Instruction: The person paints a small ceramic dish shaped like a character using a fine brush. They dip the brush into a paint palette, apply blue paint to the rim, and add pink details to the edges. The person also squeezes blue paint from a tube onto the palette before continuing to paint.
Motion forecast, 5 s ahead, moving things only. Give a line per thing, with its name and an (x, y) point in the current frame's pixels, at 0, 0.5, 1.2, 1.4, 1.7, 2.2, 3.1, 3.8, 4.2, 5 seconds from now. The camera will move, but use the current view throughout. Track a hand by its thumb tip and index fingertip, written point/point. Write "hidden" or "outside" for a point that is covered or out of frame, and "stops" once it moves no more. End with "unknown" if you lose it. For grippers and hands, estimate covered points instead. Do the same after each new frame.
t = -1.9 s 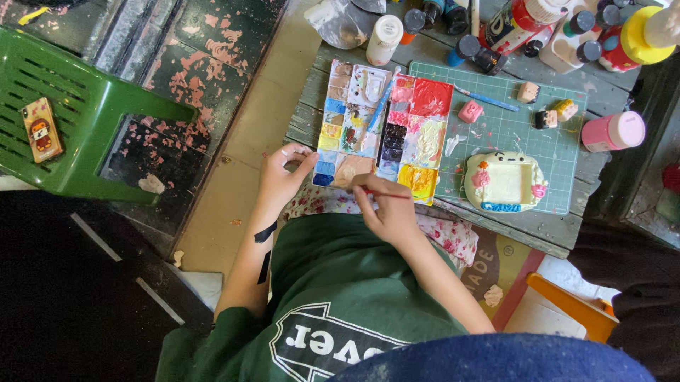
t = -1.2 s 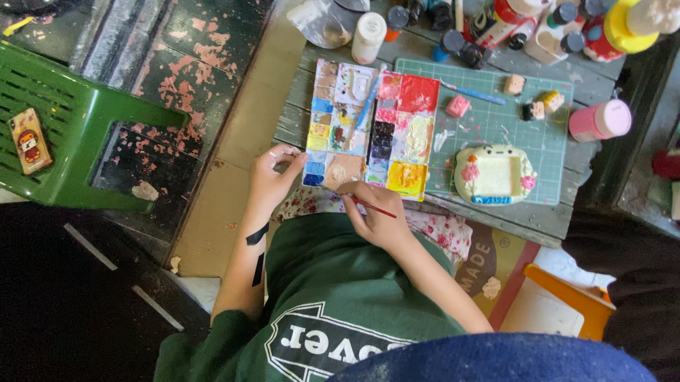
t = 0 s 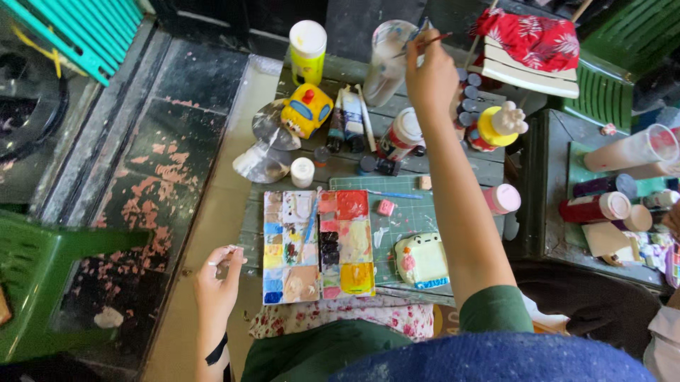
thin red-handled paintbrush: (423, 44) (382, 246) (330, 298) (330, 300) (330, 300) (326, 307) (471, 326) (472, 330) (473, 328) (479, 329)
cream character-shaped ceramic dish: (425, 260) (425, 260) (425, 260) (425, 260) (425, 260) (425, 260) (425, 260) (427, 280) stops
left hand: (239, 249)/(237, 246) (261, 263)/(259, 260) (268, 262)/(257, 256) (268, 261)/(256, 255) (267, 262)/(255, 256) (267, 266)/(255, 257) (402, 327)/(399, 290) (414, 316)/(409, 278) stops
right hand: (405, 27)/(419, 25) (375, 245)/(373, 250) (311, 297)/(310, 293) (311, 299)/(309, 295) (310, 297)/(309, 293) (306, 306)/(307, 301) (447, 312)/(455, 313) (442, 315)/(453, 317) (445, 315)/(455, 317) (451, 314)/(460, 317)

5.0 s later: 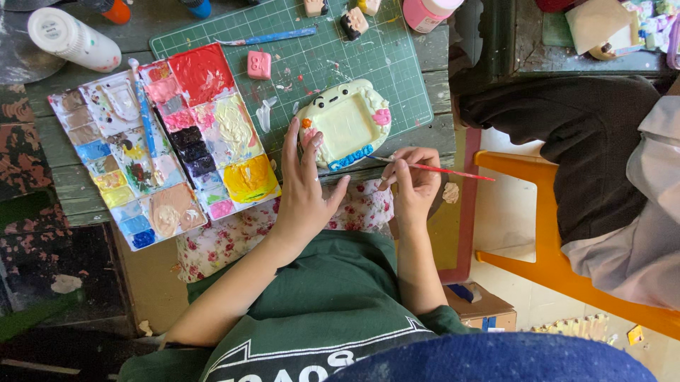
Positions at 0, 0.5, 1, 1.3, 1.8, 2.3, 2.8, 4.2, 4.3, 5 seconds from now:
thin red-handled paintbrush: (431, 169) (431, 168) (432, 169) (432, 169) (420, 182) (411, 180) (420, 179) (420, 198) (418, 199) (430, 197)
right hand: (397, 162)/(408, 161) (402, 161)/(411, 160) (404, 158)/(415, 159) (405, 157)/(416, 159) (380, 174)/(396, 172) (373, 173)/(388, 171) (382, 169)/(396, 168) (382, 173)/(394, 175) (383, 173)/(395, 175) (392, 169)/(405, 172)

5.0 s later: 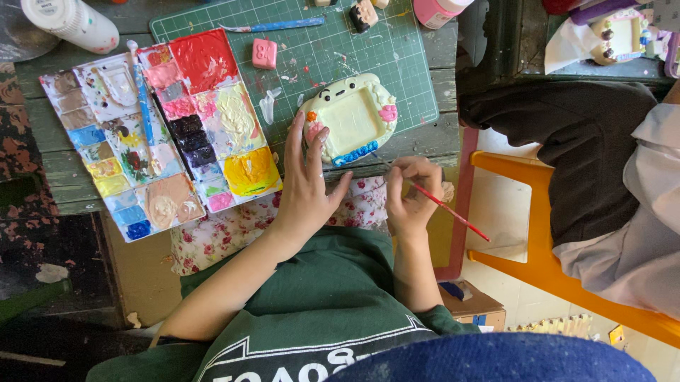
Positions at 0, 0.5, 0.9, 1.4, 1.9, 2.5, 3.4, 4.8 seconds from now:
right hand: (393, 167)/(407, 170) (393, 168)/(405, 170) (397, 168)/(408, 168) (401, 166)/(416, 166) (401, 164)/(415, 162) (394, 161)/(408, 159) (395, 163)/(406, 160) (381, 166)/(395, 161)

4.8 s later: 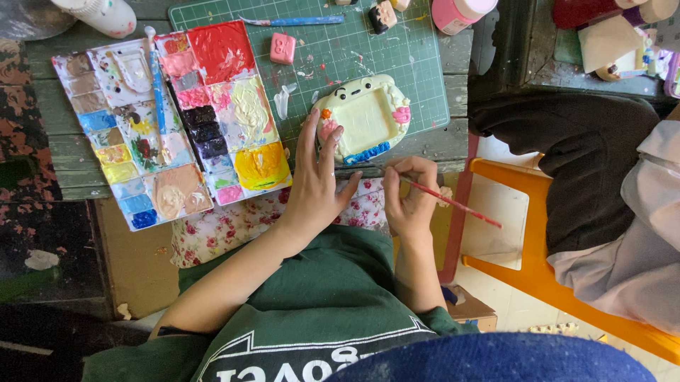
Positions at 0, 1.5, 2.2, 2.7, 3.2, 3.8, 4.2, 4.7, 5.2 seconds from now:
thin red-handled paintbrush: (433, 193) (452, 148) (440, 157) (427, 150) (429, 152) (435, 153) (432, 155) (436, 158) (437, 162)
left hand: (360, 173)/(335, 127) (328, 177)/(316, 112) (370, 172)/(344, 118) (377, 166)/(345, 116) stops
right hand: (389, 168)/(403, 164) (440, 131)/(437, 130) (406, 123)/(417, 122) (395, 116)/(403, 115) (397, 116)/(403, 115) (403, 118)/(410, 120) (402, 119)/(407, 121) (405, 119)/(412, 123) (407, 122)/(415, 124)

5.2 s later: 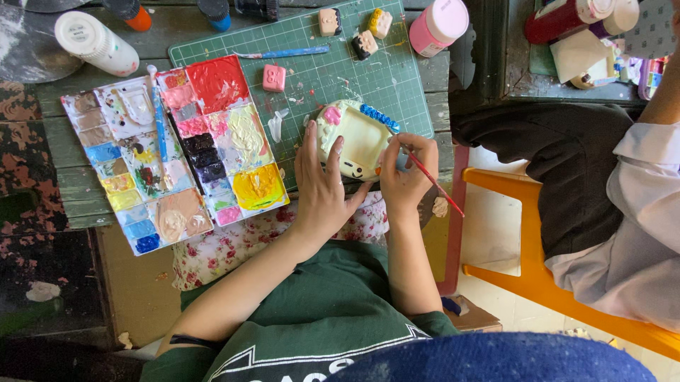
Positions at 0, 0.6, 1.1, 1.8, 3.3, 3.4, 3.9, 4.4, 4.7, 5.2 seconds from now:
thin red-handled paintbrush: (427, 174) (433, 180) (436, 177) (428, 177) (446, 177) (450, 178) (444, 178) (451, 168) (460, 145) (472, 137)
right hand: (396, 139)/(404, 140) (402, 143)/(409, 143) (405, 145)/(413, 144) (399, 142)/(406, 143) (417, 148)/(426, 150) (419, 149)/(427, 150) (419, 151)/(427, 151) (421, 148)/(430, 144) (432, 130)/(438, 127) (436, 122)/(445, 119)

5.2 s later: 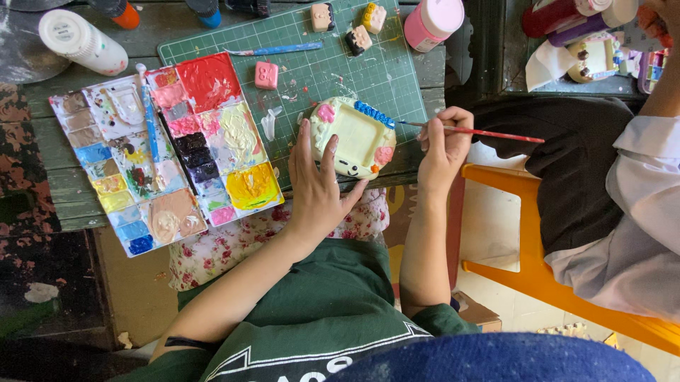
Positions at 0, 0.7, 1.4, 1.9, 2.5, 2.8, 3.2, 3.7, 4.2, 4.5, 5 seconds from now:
thin red-handled paintbrush: (470, 132) (441, 161) (466, 172) (460, 160) (462, 163) (461, 155) (411, 179) (432, 177) (442, 154) outside outside
cream character-shaped ceramic dish: (353, 138) (354, 137) (353, 138) (346, 129) (347, 129) (343, 119) (336, 114) (346, 112) (345, 112) (337, 105) (317, 84)
left hand: (366, 178)/(330, 135) (367, 178)/(331, 134) (377, 188)/(333, 132) (328, 176)/(301, 127) (356, 185)/(306, 126) (333, 161)/(297, 95) (327, 171)/(291, 116) (352, 152)/(305, 98) (354, 154)/(305, 99) (338, 164)/(293, 89) (229, 140)/(175, 83)
right hand: (434, 117)/(442, 113) (410, 133)/(414, 129) (425, 131)/(429, 127) (446, 131)/(437, 124) (451, 135)/(450, 133) (447, 130)/(449, 128) (377, 156)/(388, 154) (408, 157)/(414, 155) (429, 143)/(423, 135) outside outside

